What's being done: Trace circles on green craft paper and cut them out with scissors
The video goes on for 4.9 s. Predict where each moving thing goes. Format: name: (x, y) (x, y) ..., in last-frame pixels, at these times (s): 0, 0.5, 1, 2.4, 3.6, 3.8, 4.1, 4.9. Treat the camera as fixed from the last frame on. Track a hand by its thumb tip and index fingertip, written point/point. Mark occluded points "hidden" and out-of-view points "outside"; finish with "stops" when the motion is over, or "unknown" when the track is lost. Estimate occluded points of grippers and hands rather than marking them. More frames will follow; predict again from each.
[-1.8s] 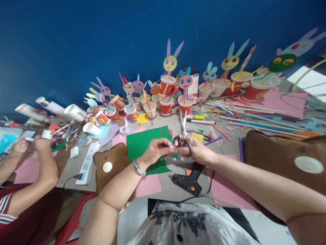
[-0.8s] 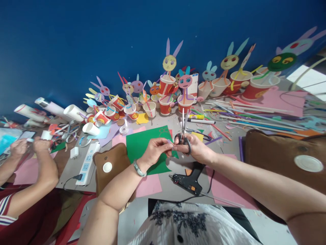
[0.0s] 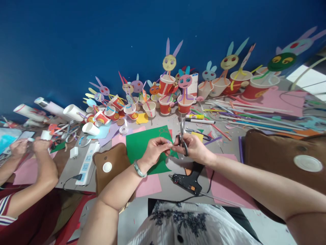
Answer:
small lilac paper piece: (172, 146) (171, 148) (170, 146) (170, 141) (170, 141) (169, 141) (166, 138) (170, 142)
left hand: (173, 144)/(169, 144) (173, 147)/(167, 147) (169, 138)/(166, 147) (173, 142)/(168, 145) (171, 141)/(169, 144) (171, 142)/(169, 145) (166, 138)/(164, 142) (172, 142)/(167, 144)

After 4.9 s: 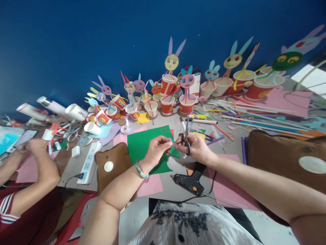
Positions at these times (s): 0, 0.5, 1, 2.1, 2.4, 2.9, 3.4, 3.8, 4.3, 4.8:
black-handled scissors: (185, 136) (185, 140) (180, 162) (189, 134) (188, 134) (187, 134) (180, 146) (176, 146) stops
small lilac paper piece: (172, 142) (172, 143) (172, 147) (174, 145) (176, 147) (175, 146) (166, 137) stops
left hand: (174, 142)/(169, 144) (168, 139)/(165, 142) (175, 143)/(169, 149) (177, 144)/(172, 147) (180, 147)/(174, 148) (179, 146)/(173, 148) (167, 138)/(164, 140) stops
right hand: (173, 146)/(178, 143) (176, 145)/(179, 144) (181, 155)/(183, 153) (175, 143)/(179, 139) (174, 145)/(180, 141) (174, 143)/(180, 141) (171, 152)/(179, 149) (170, 155)/(181, 153) (170, 155)/(180, 156) (170, 155)/(177, 157)

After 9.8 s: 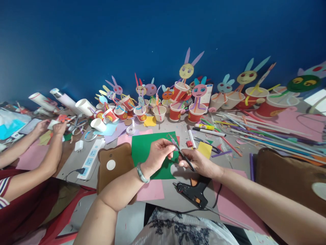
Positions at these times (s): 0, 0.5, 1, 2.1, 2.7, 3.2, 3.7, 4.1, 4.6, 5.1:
black-handled scissors: (181, 152) (181, 152) (181, 152) (181, 152) (182, 152) (182, 152) (183, 151) (185, 150) (193, 139) (191, 143)
right hand: (177, 162)/(183, 163) (177, 162)/(183, 163) (177, 162)/(184, 163) (177, 162)/(189, 161) (178, 161)/(190, 161) (178, 161)/(190, 161) (178, 161)/(191, 160) (179, 158)/(192, 159) (185, 144)/(195, 151) (182, 149)/(183, 155)

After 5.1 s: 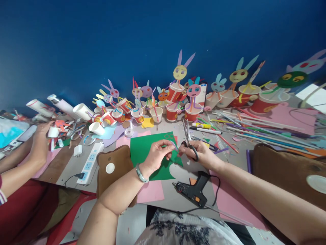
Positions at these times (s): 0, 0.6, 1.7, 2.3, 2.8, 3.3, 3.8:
small lilac paper piece: (175, 146) (178, 150) (178, 148) (177, 151) (178, 153) (176, 150) (179, 152)
left hand: (176, 145)/(172, 146) (180, 151)/(176, 152) (179, 151)/(179, 152) (181, 151)/(176, 153) (181, 151)/(174, 154) (173, 143)/(174, 153) (180, 150)/(175, 152)
right hand: (179, 149)/(181, 155) (179, 154)/(181, 162) (179, 152)/(182, 161) (178, 155)/(183, 160) (182, 157)/(185, 158) (179, 154)/(182, 156) (179, 154)/(182, 157)

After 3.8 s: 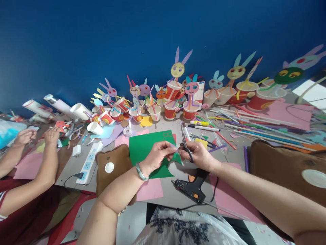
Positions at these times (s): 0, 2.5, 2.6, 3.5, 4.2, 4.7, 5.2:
black-handled scissors: (185, 145) (192, 129) (192, 129) (189, 131) (191, 128) (194, 128) (196, 128)
small lilac paper piece: (177, 150) hidden hidden (167, 125) (171, 129) hidden hidden
left hand: (178, 147)/(173, 150) (149, 116)/(146, 116) unknown
right hand: (177, 152)/(180, 154) (190, 130)/(191, 132) (190, 130)/(192, 132) (190, 135)/(190, 134) (191, 132)/(191, 131) (190, 131)/(192, 131) (192, 130)/(194, 130)

